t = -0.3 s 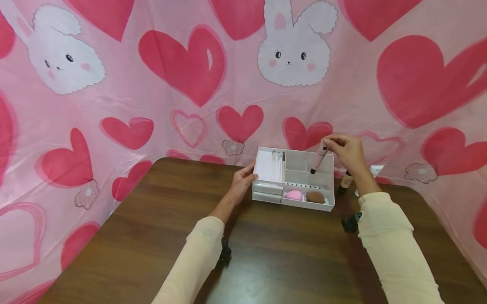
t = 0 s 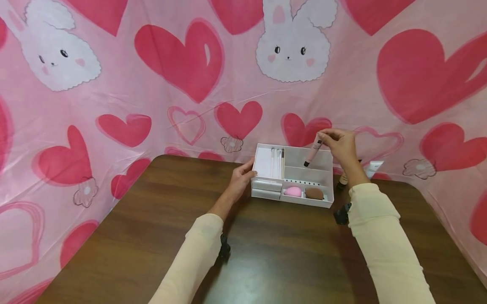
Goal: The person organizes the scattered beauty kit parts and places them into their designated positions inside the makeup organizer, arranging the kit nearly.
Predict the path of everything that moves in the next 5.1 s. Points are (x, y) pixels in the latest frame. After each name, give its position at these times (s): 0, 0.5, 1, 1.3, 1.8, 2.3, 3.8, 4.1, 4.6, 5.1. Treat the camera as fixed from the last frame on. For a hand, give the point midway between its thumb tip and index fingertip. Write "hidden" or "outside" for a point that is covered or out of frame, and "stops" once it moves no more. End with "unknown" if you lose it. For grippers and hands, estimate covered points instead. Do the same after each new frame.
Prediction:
pink cosmetic tube with black cap: (313, 151) (306, 156) (303, 161) (303, 161) (303, 161) (294, 157) stops
right hand: (320, 133) (308, 140) (305, 147) (305, 149) (306, 148) (308, 149) (350, 149) (370, 146) (392, 153) (381, 159)

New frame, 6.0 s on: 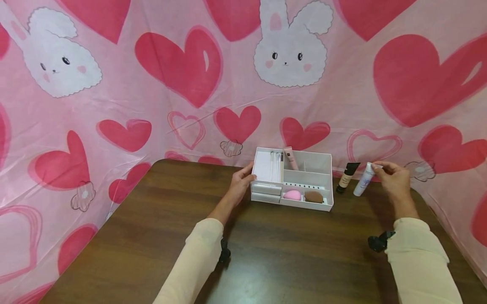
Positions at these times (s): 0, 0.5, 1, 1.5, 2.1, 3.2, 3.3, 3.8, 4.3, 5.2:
white and lavender cosmetic tube: (364, 179) (366, 178) (369, 172) (355, 168) (332, 161) (311, 161) stops
right hand: (375, 165) (379, 162) (382, 154) (366, 148) (341, 143) (314, 149) (314, 152) (315, 152) (317, 151) (339, 150)

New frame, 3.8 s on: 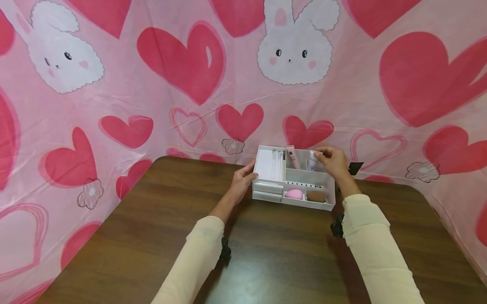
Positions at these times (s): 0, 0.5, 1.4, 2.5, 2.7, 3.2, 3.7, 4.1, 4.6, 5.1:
beige and black foundation tube: (354, 169) (354, 169) (354, 169) (354, 169) (354, 169) (349, 180) (349, 180) (351, 172) (352, 158) (335, 161)
right hand: (317, 151) (320, 150) (342, 150) (361, 160) (359, 161) (355, 164) (357, 163) (361, 156) (363, 138) (342, 143)

